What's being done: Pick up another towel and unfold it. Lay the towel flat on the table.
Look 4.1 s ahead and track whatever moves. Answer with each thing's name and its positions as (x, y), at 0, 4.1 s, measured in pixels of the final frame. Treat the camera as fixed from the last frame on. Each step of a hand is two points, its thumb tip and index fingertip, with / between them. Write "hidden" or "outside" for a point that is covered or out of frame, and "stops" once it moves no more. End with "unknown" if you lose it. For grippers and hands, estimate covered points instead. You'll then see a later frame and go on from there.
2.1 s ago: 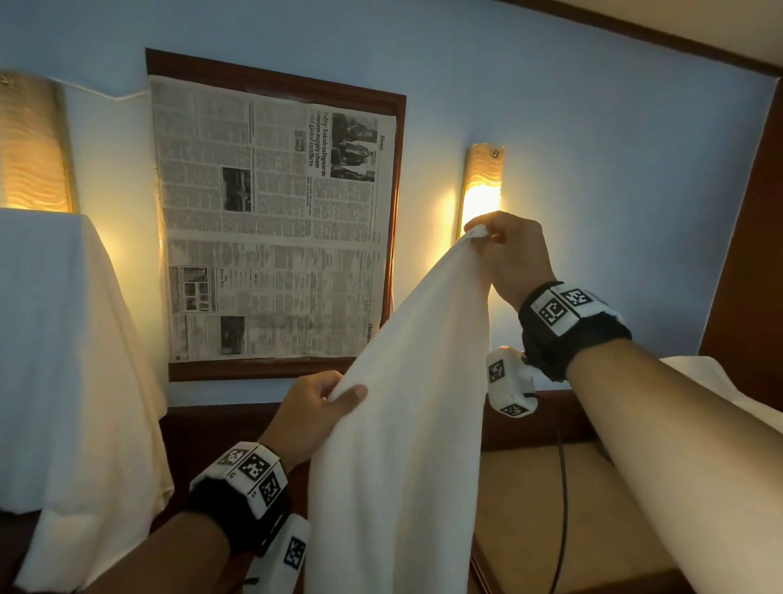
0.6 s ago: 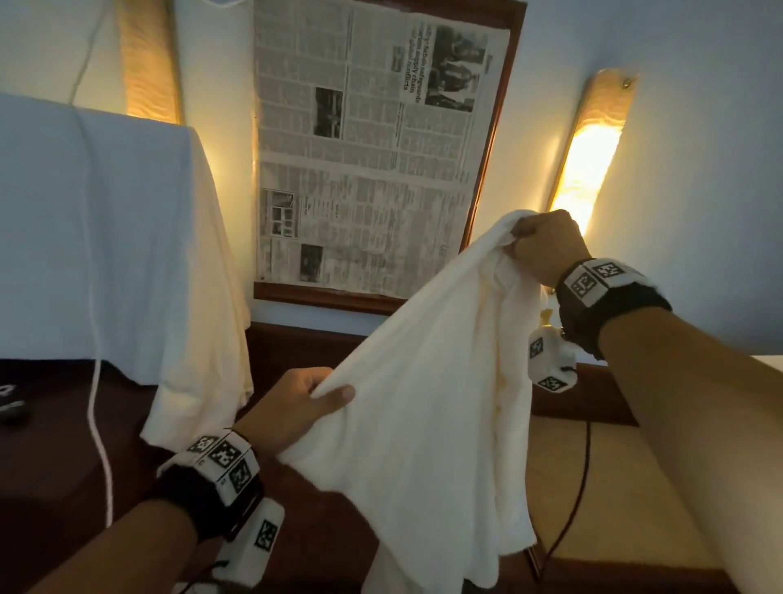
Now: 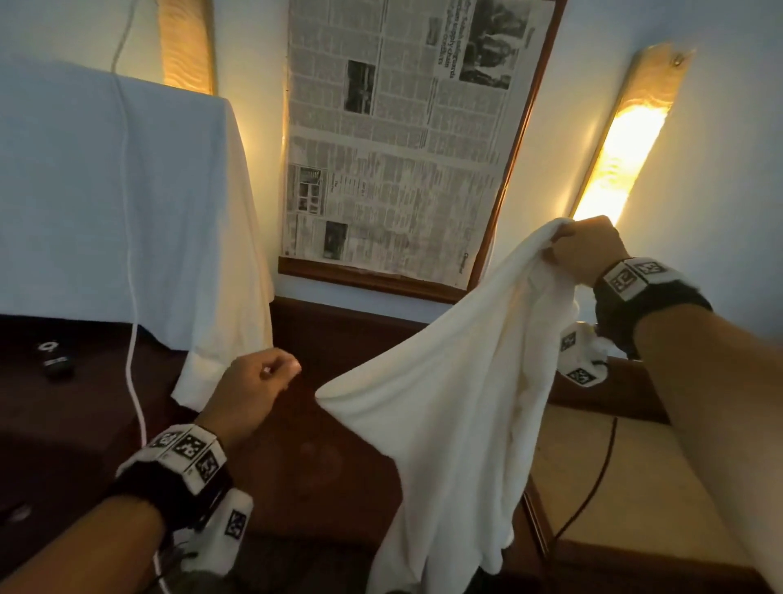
white hotel towel with gold lettering: (465, 410) (382, 449)
left hand: (295, 365)/(303, 372) (319, 384)/(300, 375)
right hand: (556, 244)/(557, 253) (459, 415)/(469, 407)

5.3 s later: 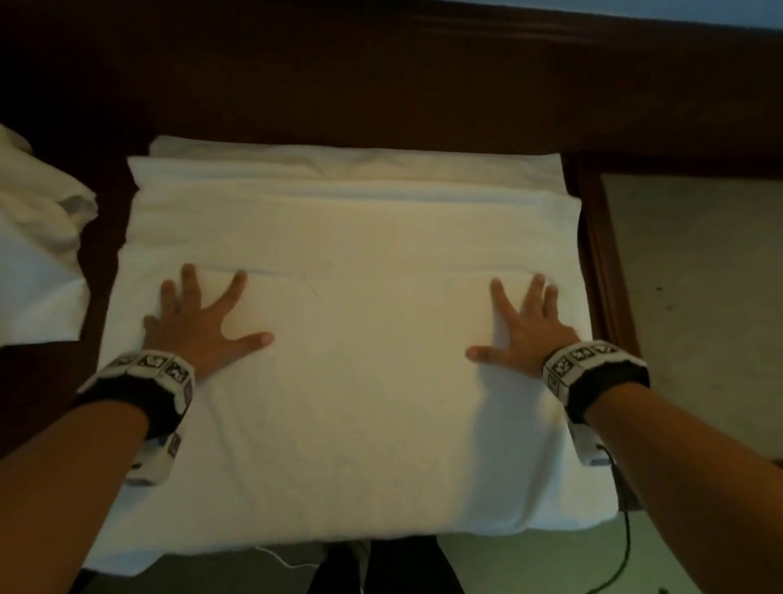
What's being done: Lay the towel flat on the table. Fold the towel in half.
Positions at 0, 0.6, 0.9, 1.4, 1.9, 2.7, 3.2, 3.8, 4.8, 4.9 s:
white hotel towel with gold lettering: (355, 343) (356, 321) (353, 314) (349, 301) (343, 337) (352, 381) (354, 382) (358, 304) (341, 340) (338, 340)
left hand: (273, 332)/(238, 270) (288, 288)/(258, 231) (305, 335)/(273, 269) (280, 348)/(254, 288) (251, 555)/(229, 455) (143, 560)/(170, 536) (118, 457)/(149, 453) (164, 296)/(174, 277) (226, 404)/(173, 355) (261, 425)/(221, 366)
right hand: (467, 352)/(496, 281) (462, 309)/(478, 249) (446, 362)/(471, 280) (442, 371)/(454, 305) (462, 529)/(472, 441) (582, 541)/(569, 523) (600, 443)/(591, 464) (553, 288)/(543, 282) (358, 446)/(376, 377) (357, 445)/(375, 376)

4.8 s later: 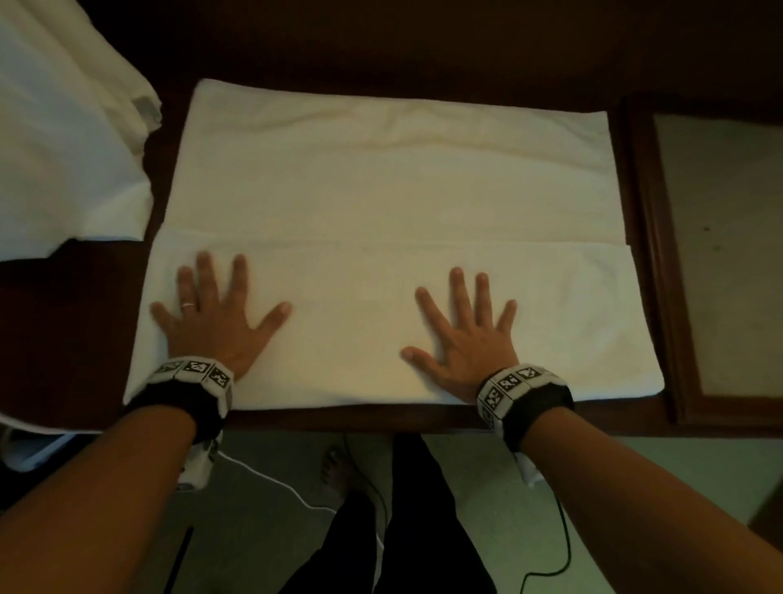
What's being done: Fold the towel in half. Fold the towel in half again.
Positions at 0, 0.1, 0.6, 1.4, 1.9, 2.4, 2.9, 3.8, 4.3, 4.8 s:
white hotel towel with gold lettering: (394, 251) (391, 250) (388, 257) (388, 260) (386, 257) (385, 254) (394, 261) (399, 289) (399, 256) (411, 244)
left hand: (282, 305)/(232, 258) (316, 324)/(277, 271) (348, 355)/(320, 305) (339, 326)/(321, 281) (328, 308)/(304, 261) (345, 372)/(324, 327) (309, 333)/(283, 282) (315, 199)/(305, 179) (302, 147)/(301, 110) (287, 134)/(291, 118)
right hand: (408, 350)/(425, 291) (407, 348)/(424, 290) (549, 318)/(577, 281) (442, 315)/(447, 262) (452, 315)/(465, 265) (477, 368)/(487, 316) (496, 339)/(506, 292) (529, 204)/(518, 196) (532, 155)/(529, 118) (545, 128)/(543, 121)

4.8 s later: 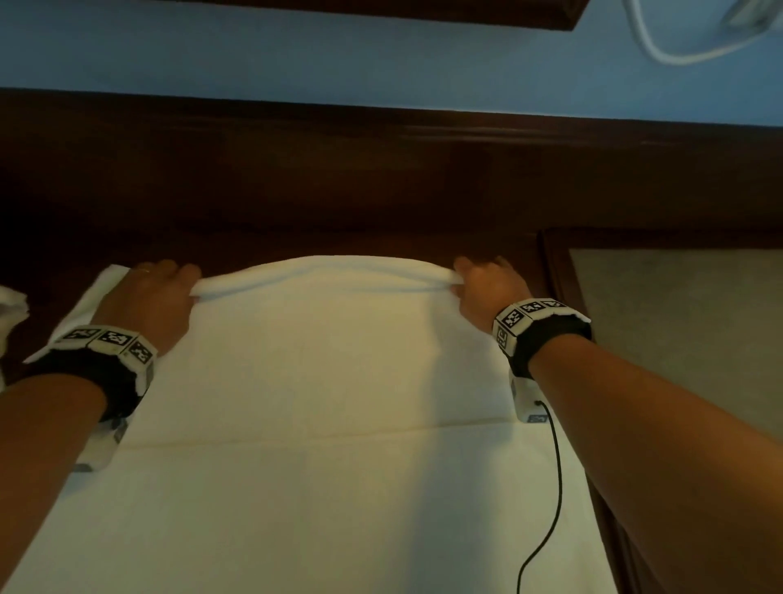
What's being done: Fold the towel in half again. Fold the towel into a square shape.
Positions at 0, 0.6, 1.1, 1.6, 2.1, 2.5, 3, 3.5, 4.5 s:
white hotel towel with gold lettering: (318, 429) (293, 582) (287, 557) (296, 459) (297, 454) (293, 470) (292, 474) (290, 472) (307, 490)
left hand: (174, 313)/(177, 297) (92, 474)/(79, 475) outside/(192, 585) (213, 501)/(242, 447) (215, 567)/(243, 502) (215, 591)/(248, 528) (280, 590)/(306, 528) (273, 584)/(290, 514) outside/(83, 577)
right hand: (457, 284)/(456, 273) (509, 432)/(514, 425) outside/(481, 540) (495, 492)/(465, 430) (513, 517)/(481, 461) (510, 532)/(477, 485) (539, 548)/(484, 496) (554, 567)/(537, 521) (279, 590)/(226, 561)

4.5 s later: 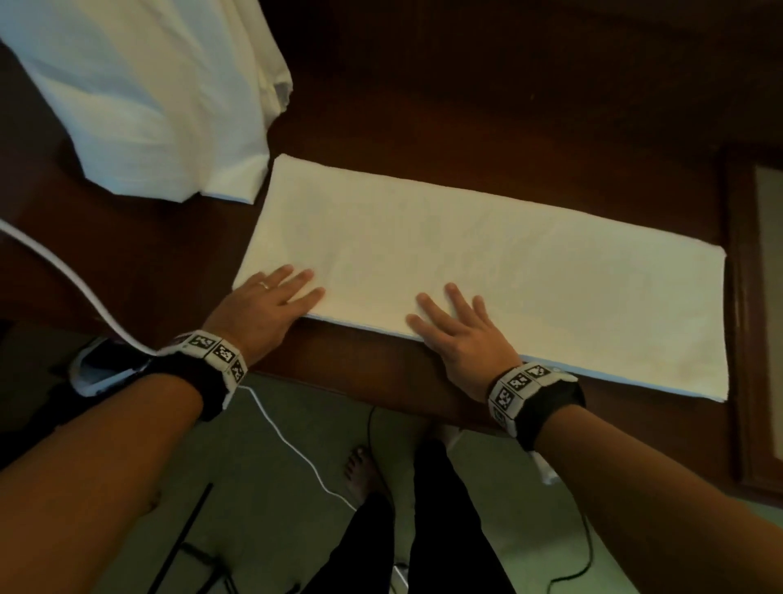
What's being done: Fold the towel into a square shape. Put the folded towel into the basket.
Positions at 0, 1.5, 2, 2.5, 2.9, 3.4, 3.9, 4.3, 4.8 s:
white hotel towel with gold lettering: (483, 279) (443, 272) (469, 273) (481, 269) (488, 270) (674, 218) (599, 253) (602, 244) (620, 231)
left hand: (275, 321)/(309, 294) (429, 278)/(407, 242) (540, 301)/(513, 257) (554, 302)/(522, 252) (544, 301)/(524, 253) (537, 293)/(525, 256) (489, 269)/(489, 247) (504, 297)/(533, 270) (505, 246)/(536, 229)
right hand: (442, 347)/(410, 313) (619, 315)/(646, 283) (672, 301)/(695, 285) (677, 311)/(683, 310) (703, 302)/(706, 295) outside (551, 320)/(557, 284) (614, 327)/(610, 280) (629, 319)/(640, 300)

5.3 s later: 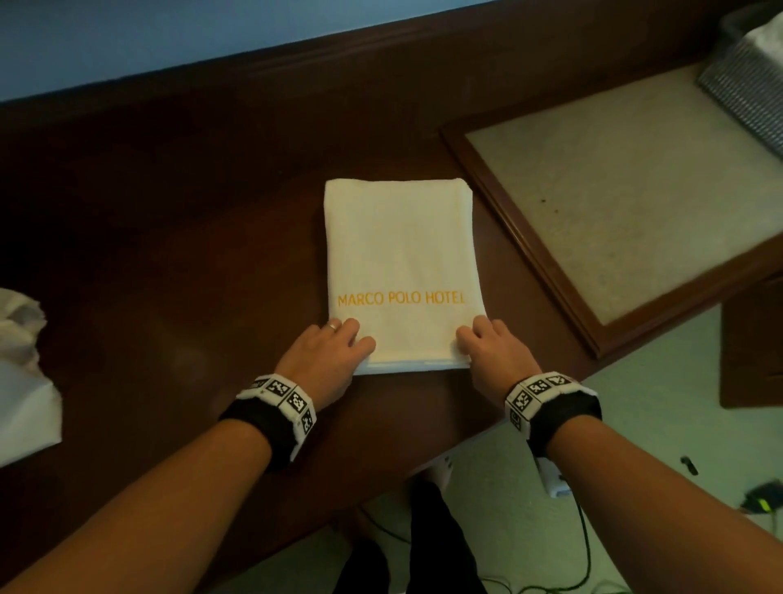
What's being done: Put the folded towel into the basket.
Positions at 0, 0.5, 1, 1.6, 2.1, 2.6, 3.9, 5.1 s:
white hotel towel with gold lettering: (403, 276) (404, 282) (406, 282) (464, 246) outside outside outside outside
left hand: (342, 373)/(357, 351) (369, 348)/(344, 355) (387, 323)/(356, 315) (440, 236)/(408, 207) outside outside outside outside
right hand: (472, 364)/(462, 343) (472, 332)/(481, 335) (435, 305)/(457, 306) (507, 234)/(538, 226) outside outside outside outside

